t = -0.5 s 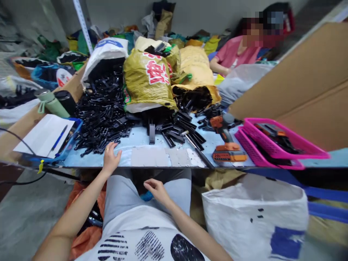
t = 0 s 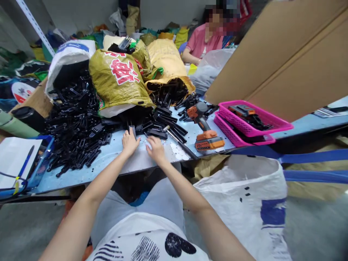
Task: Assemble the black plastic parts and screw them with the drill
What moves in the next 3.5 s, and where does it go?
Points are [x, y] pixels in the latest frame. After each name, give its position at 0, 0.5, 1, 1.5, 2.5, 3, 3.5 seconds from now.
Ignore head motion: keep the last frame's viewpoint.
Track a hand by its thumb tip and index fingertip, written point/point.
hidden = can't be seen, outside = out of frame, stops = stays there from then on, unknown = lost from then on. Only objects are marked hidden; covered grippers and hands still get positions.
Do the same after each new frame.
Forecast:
pronged black plastic part: [132, 131] [100, 128] [100, 128] [100, 128] hidden hidden hidden
long black plastic channel piece: [158, 133] [125, 137] [139, 145] [133, 145] [150, 138] [149, 143] [149, 143]
left hand: [139, 138]/[131, 128] [116, 129]/[110, 118] [137, 143]/[139, 136] [128, 143]/[130, 139] [131, 160]/[130, 150] [138, 166]/[132, 155] [140, 166]/[132, 155]
right hand: [145, 148]/[143, 142] [166, 107]/[165, 101] [136, 128]/[133, 121] [148, 120]/[146, 115] [156, 141]/[157, 133] [190, 174]/[197, 169] unknown

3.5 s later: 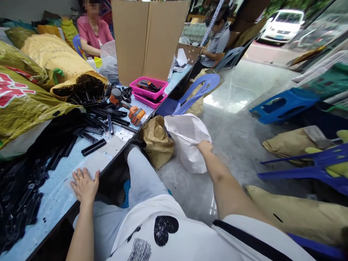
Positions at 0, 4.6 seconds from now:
left hand: [97, 171]/[84, 168] [167, 143]/[167, 144]

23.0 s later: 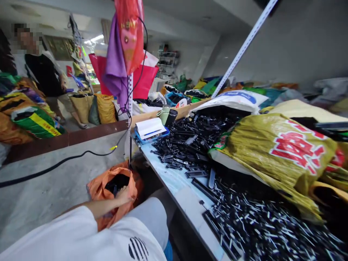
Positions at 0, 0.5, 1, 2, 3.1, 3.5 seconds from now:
orange sack: hidden [116, 187] [120, 188] [142, 175] stops
heap of small black parts with screws: [261, 225] [261, 225] [261, 225] [310, 240] [312, 246] [312, 246]

